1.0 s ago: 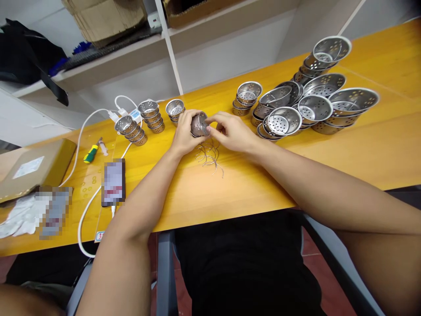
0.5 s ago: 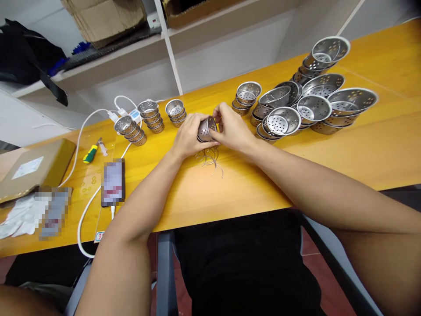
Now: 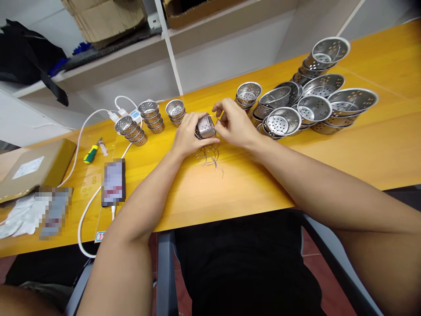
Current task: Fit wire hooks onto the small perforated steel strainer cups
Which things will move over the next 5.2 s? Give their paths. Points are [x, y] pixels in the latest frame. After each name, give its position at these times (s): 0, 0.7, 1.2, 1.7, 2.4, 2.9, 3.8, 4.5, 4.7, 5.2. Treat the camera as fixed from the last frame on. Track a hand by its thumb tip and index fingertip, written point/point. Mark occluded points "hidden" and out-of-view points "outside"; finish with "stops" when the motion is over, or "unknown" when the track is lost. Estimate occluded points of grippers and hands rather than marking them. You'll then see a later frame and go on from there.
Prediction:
small perforated steel strainer cup: [207, 126] [199, 128] [195, 123] [190, 119] [210, 107] [209, 118] [208, 115] stops
small perforated steel strainer cup: [200, 131] [194, 137] [192, 134] [189, 130] [196, 128] [196, 123] [201, 126] stops
thin curved wire hook: [210, 123] [204, 125] [205, 125] [207, 146] hidden hidden hidden hidden hidden hidden
left hand: [218, 143]/[207, 116] [198, 118]/[201, 122] [192, 114]/[192, 122] [189, 115]/[187, 113] [205, 138]/[198, 117] [208, 138]/[191, 112] [211, 137]/[200, 116] [208, 140]/[204, 117] stops
right hand: [211, 124]/[211, 114] [202, 138]/[207, 132] [203, 127]/[209, 122] [206, 149]/[207, 144] [213, 115]/[214, 115] [214, 125]/[208, 123] [203, 128]/[207, 123] [208, 138]/[206, 134] [209, 138]/[207, 134] [205, 136]/[211, 132]

